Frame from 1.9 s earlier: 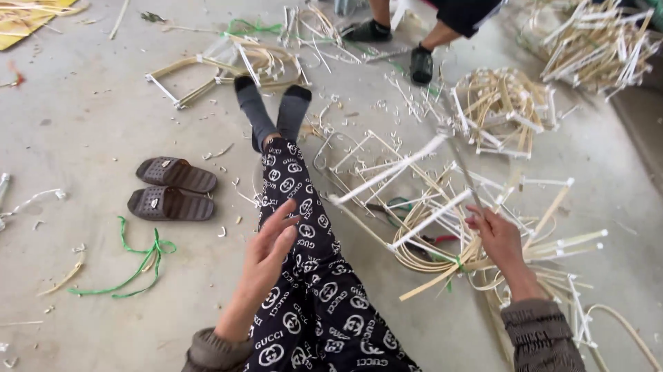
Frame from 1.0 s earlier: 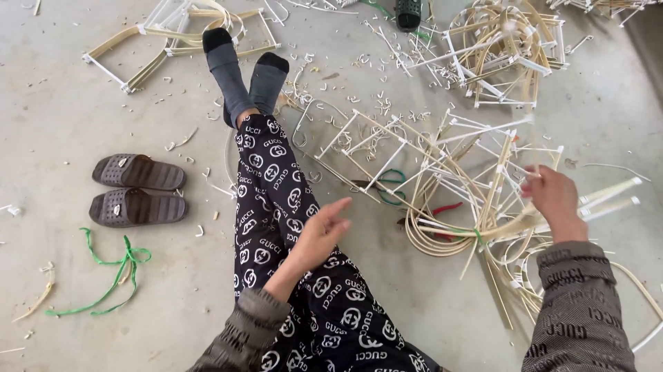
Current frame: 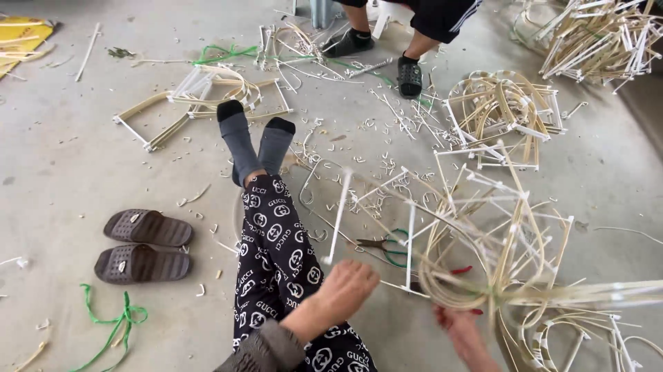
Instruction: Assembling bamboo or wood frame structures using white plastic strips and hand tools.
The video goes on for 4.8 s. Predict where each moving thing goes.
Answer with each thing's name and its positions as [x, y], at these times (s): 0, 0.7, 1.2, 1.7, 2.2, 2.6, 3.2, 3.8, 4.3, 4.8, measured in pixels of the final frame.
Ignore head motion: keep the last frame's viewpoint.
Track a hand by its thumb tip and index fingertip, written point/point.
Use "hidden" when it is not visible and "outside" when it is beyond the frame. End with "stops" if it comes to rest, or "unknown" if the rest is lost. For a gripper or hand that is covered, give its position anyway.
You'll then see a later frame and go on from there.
rectangular bamboo frame with white crossbars: [373, 232] [378, 273] [385, 280] [398, 278] [386, 276] [385, 280] [399, 263] [424, 270] [427, 282] [430, 304]
red-handled pruning shears: [443, 286] [440, 312] [409, 368] outside [388, 365] [386, 361] [396, 347] [415, 318] [413, 298] [413, 345]
short white rod with bamboo stubs: [339, 217] [343, 263] [350, 278] [365, 277] [357, 281] [356, 288] [357, 271] [371, 287] [379, 296] [382, 348]
bundle of curved bamboo strips tied with green string: [493, 293] [488, 280] stops
left hand: [361, 289]/[372, 282] [335, 330]/[362, 306] [347, 316]/[345, 286] [373, 316]/[379, 313] [374, 318]/[378, 316] [376, 321]/[379, 322] [352, 299]/[357, 307] [366, 330]/[372, 324] [373, 334]/[375, 323] [383, 328]/[373, 303]
right hand: [447, 306]/[442, 298] [440, 342]/[443, 334] outside outside outside/[379, 362] outside/[368, 369] [385, 358]/[382, 361] [410, 325]/[390, 317] [409, 308]/[394, 296] [401, 353]/[392, 346]

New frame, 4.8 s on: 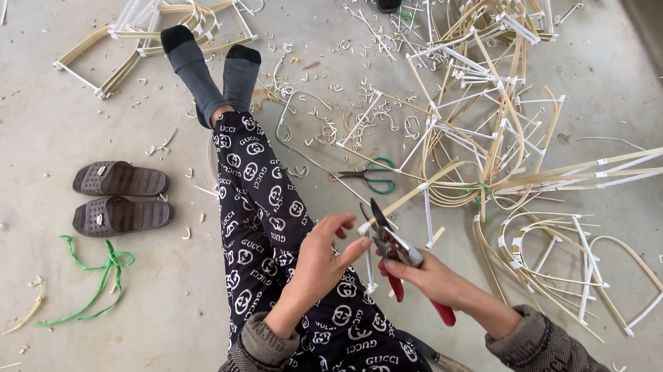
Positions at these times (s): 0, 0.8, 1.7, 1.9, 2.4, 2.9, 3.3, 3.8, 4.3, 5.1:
rectangular bamboo frame with white crossbars: [414, 212] [464, 257] [430, 251] [454, 253] [460, 224] outside stops
red-handled pruning shears: [399, 253] [394, 268] [373, 264] [380, 264] [388, 245] [386, 263] [303, 351] stops
short white rod with bamboo stubs: [368, 260] [392, 262] [412, 270] [420, 270] [392, 231] [355, 245] [306, 261] [279, 275] [286, 291] [296, 306]
left hand: [367, 242]/[355, 219] [346, 218]/[337, 225] [352, 242]/[350, 254] [358, 240]/[357, 255] [358, 226]/[362, 239] [317, 228]/[326, 228] [245, 268]/[254, 258] [221, 304]/[203, 279] [269, 317]/[262, 273] [283, 313]/[291, 292]
right hand: [387, 262]/[377, 256] [380, 281]/[371, 266] [360, 273]/[352, 259] [361, 271]/[353, 257] [370, 252]/[372, 246] [385, 264]/[393, 233] [348, 239]/[329, 245] [317, 263]/[300, 251] [298, 294]/[279, 276] [305, 314]/[303, 301]

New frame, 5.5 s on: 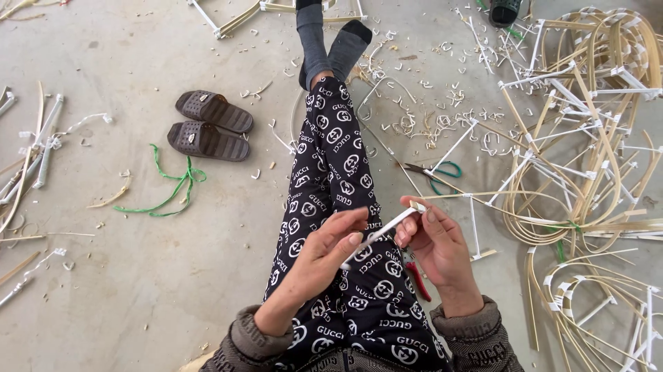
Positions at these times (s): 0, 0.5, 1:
short white rod with bamboo stubs: [381, 231] [387, 239] [348, 251]
left hand: [358, 236]/[366, 210] [380, 244]/[390, 236] [385, 267]/[391, 256]
right hand: [428, 214]/[402, 202] [404, 236]/[387, 212] [390, 273]/[401, 243]

